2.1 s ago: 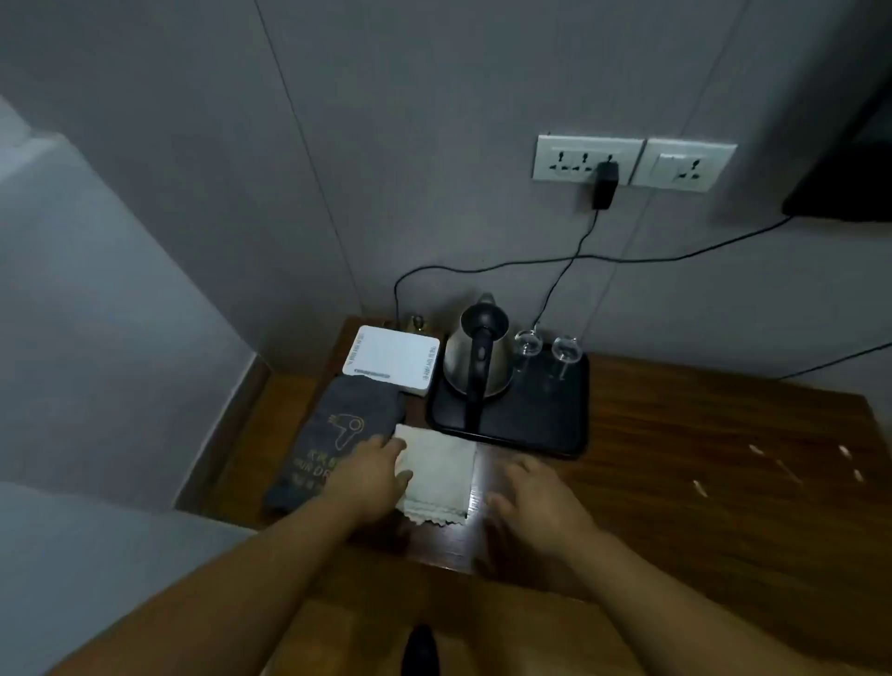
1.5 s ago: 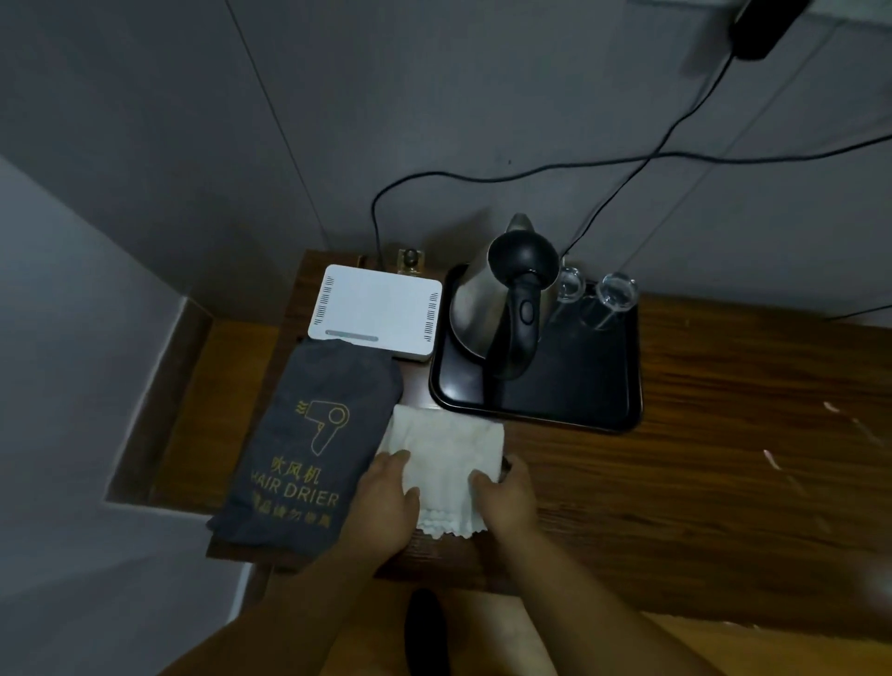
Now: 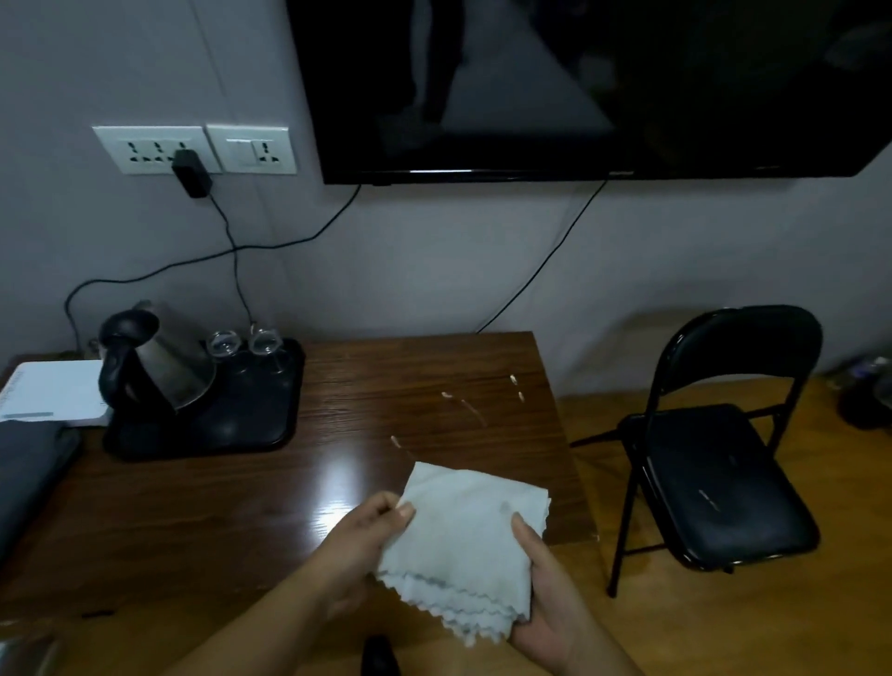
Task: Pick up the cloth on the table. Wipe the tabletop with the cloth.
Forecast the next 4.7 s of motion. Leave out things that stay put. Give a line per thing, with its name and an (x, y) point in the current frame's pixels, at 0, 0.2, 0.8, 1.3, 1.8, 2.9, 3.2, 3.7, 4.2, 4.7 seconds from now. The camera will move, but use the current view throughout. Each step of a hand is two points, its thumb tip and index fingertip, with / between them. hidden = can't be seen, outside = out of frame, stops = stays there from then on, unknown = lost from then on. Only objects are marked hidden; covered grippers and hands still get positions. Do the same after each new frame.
white folded cloth with scalloped edge: (464, 546) (485, 518) (468, 425) (420, 459) (459, 486) (442, 424) (464, 395) (537, 419) (502, 422) (482, 448)
left hand: (411, 511)/(407, 524) (431, 487)/(422, 492) (393, 485)/(365, 467) (404, 533)/(352, 467) (404, 532)/(352, 466) (407, 525)/(353, 468) (408, 524)/(352, 467) (409, 518)/(354, 472) stops
right hand: (494, 521)/(455, 536) (498, 513)/(477, 517) (481, 458)/(464, 413) (430, 510)/(403, 472) (464, 511)/(446, 497) (448, 456)/(425, 427) (457, 419)/(447, 391) (524, 443)/(521, 422) (502, 449)/(491, 431) (488, 482)/(462, 450)

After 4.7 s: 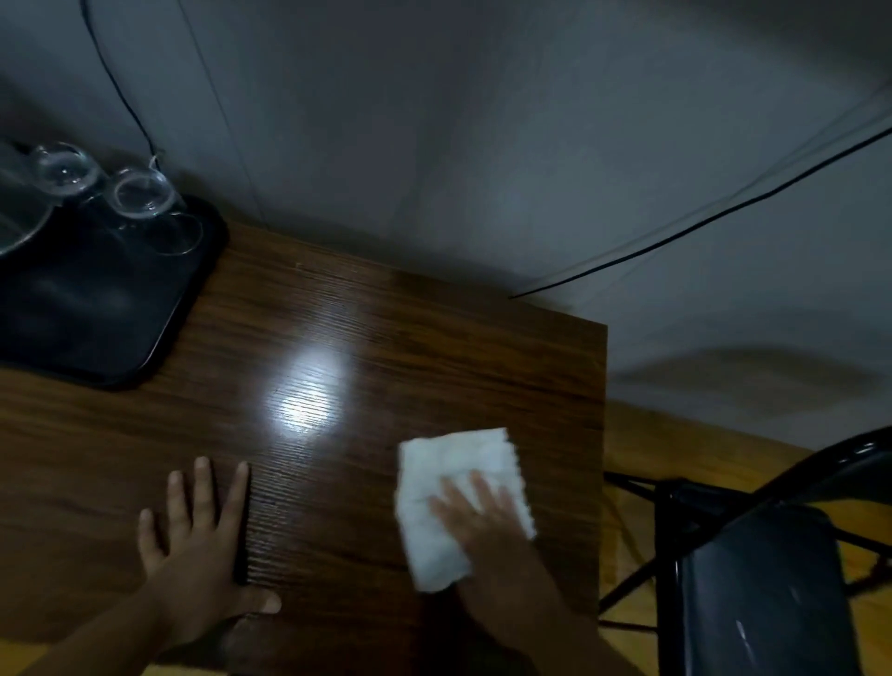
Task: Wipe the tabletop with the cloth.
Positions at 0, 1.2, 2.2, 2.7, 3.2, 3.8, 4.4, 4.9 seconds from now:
white folded cloth with scalloped edge: (461, 505) (445, 540) (526, 394) (497, 612) (453, 638) (551, 511) (564, 352) (480, 668)
left hand: (292, 615)/(232, 469) (284, 617)/(230, 467) (282, 620)/(233, 466) (286, 621)/(238, 466) (290, 571)/(241, 465) (405, 533)/(392, 474) (402, 535)/(392, 474) (395, 530)/(391, 472)
right hand: (451, 564)/(429, 495) (444, 528)/(446, 510) (480, 370)/(527, 345) (448, 629)/(465, 543) (392, 651)/(432, 560) (504, 480)/(560, 447) (525, 332)/(568, 312) outside/(452, 590)

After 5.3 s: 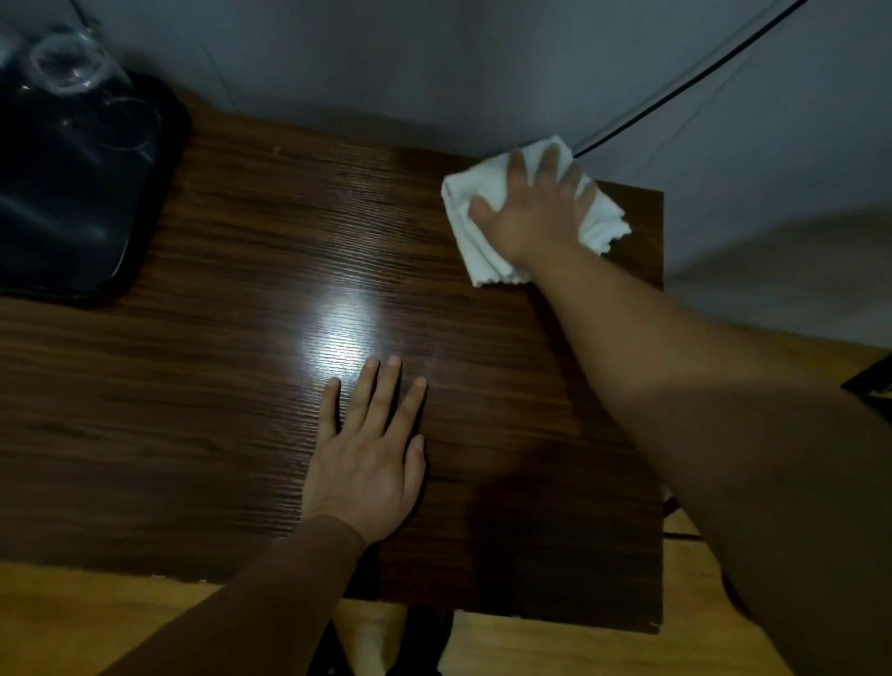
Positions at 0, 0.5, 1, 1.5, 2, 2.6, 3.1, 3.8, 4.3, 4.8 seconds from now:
white folded cloth with scalloped edge: (530, 212) (486, 497) (428, 399) (457, 197) (354, 555) (349, 232) (329, 260) (203, 519) (280, 176) (211, 339)
left hand: (416, 437)/(413, 380) (394, 428)/(399, 381) (254, 380)/(254, 322) (255, 381)/(260, 326) (254, 382)/(259, 325) (150, 388)/(179, 332) (145, 382)/(181, 332) (7, 391)/(48, 343) (8, 395)/(49, 345) outside/(39, 350)
right hand: (473, 198)/(518, 159) (409, 498)/(454, 420) (361, 379)/(426, 328) (394, 165)/(461, 139) (291, 539)/(361, 466) (282, 204)/(358, 175) (264, 236)/(333, 197) (142, 492)/(220, 430) (205, 147)/(284, 120) (140, 311)/(221, 266)

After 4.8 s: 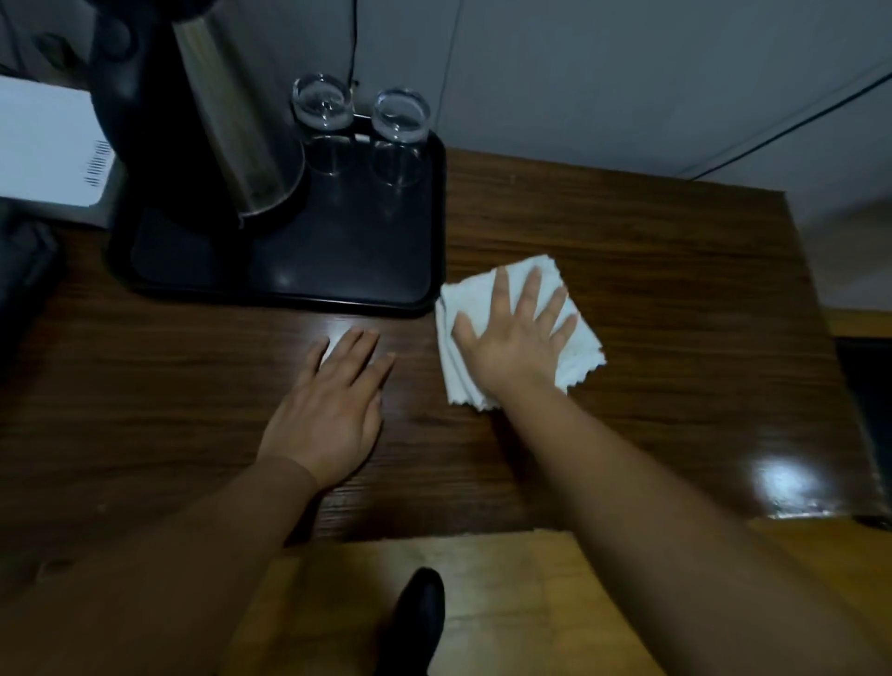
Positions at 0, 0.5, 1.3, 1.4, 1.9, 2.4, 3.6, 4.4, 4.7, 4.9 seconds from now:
white folded cloth with scalloped edge: (516, 334) (470, 479) (281, 380) (241, 381) (163, 393) (394, 416) (347, 496) (712, 467) (816, 479) (843, 484)
left hand: (373, 394)/(384, 359) (227, 442)/(241, 389) (22, 418)/(65, 364) outside/(45, 366) outside/(34, 384) (77, 457)/(115, 400) (320, 435)/(333, 375) (648, 408)/(627, 364) (653, 414)/(624, 365) (643, 415)/(616, 366)
right hand: (462, 317)/(505, 275) (411, 459)/(471, 402) (210, 348)/(295, 304) (161, 350)/(251, 301) (70, 410)/(90, 326) (334, 418)/(366, 343) (255, 529)/(316, 418) (668, 444)/(701, 392) (770, 451)/(806, 409) (799, 455)/(831, 414)

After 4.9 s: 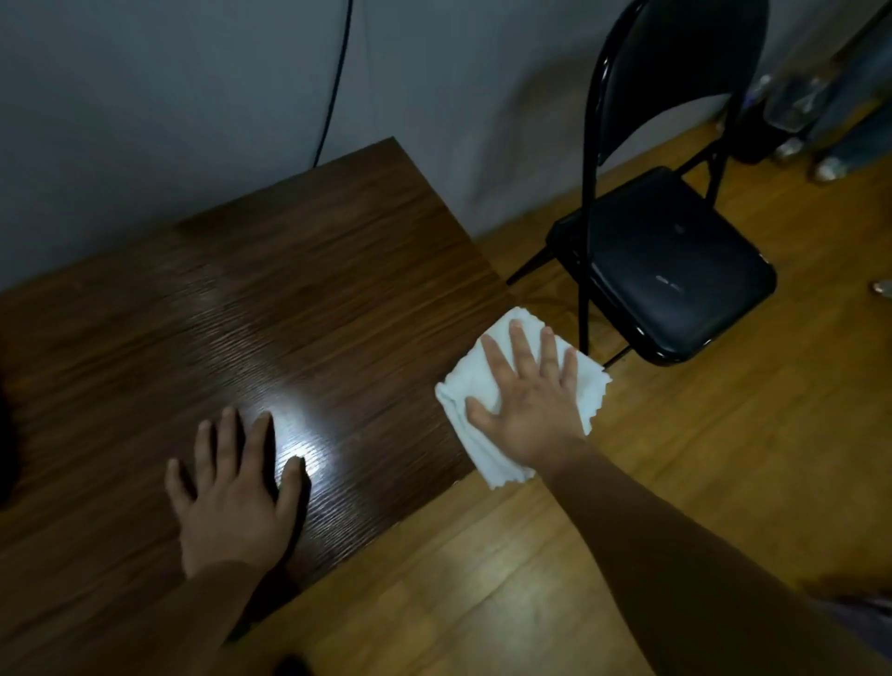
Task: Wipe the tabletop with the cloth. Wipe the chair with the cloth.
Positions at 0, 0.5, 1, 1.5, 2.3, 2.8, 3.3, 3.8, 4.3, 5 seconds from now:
white folded cloth with scalloped edge: (520, 396) (509, 400) (607, 364) (812, 289) (825, 279) (771, 226) (726, 233) (708, 289) (701, 282) (662, 234)
left hand: (289, 456)/(260, 416) (299, 442)/(262, 418) (546, 360)/(544, 374) (766, 275)/(762, 283) (765, 261)/(766, 273) (676, 276)/(667, 278) (640, 304)/(632, 280) (645, 303)/(632, 279) (646, 300)/(627, 287) (647, 300)/(631, 286)
right hand: (467, 395)/(490, 334) (528, 350)/(550, 334) (617, 330)/(602, 338) (836, 254)/(794, 262) (837, 248)/(806, 266) (801, 200)/(757, 217) (733, 257)/(725, 230) (715, 320)/(680, 304) (713, 307)/(680, 295) (660, 260)/(638, 242)

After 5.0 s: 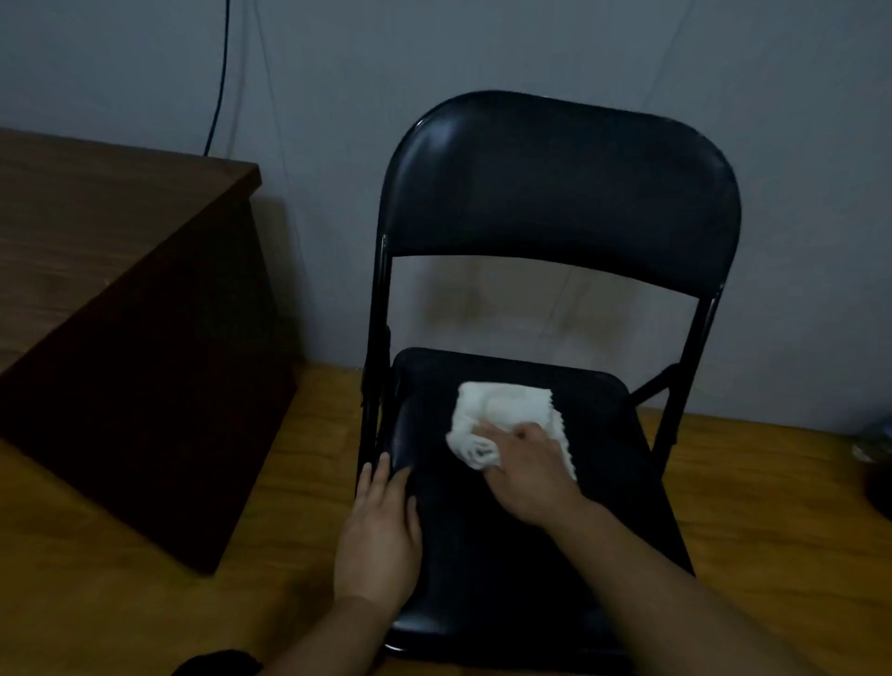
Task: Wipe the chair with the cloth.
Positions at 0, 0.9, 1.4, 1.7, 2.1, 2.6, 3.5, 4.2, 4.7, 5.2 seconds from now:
white folded cloth with scalloped edge: (510, 428) (520, 534) (542, 561) (640, 565) (588, 400) (444, 403) (658, 578) (625, 640) (602, 434) (455, 374)
left hand: (409, 497)/(408, 463) (387, 504)/(394, 458) (423, 496)/(421, 463) (421, 494)/(422, 463) (417, 492)/(422, 458) (395, 479)/(393, 448) (388, 468)/(404, 453) (433, 470)/(439, 458) (455, 487)/(451, 461) (437, 474)/(411, 426)
right hand: (485, 461)/(474, 419) (526, 496)/(513, 491) (465, 588)/(499, 512) (579, 583)/(601, 506) (535, 394)/(564, 361) (386, 428)/(404, 373) (588, 550)/(629, 505) (539, 642)/(577, 579) (549, 436)/(573, 395) (401, 382)/(424, 343)

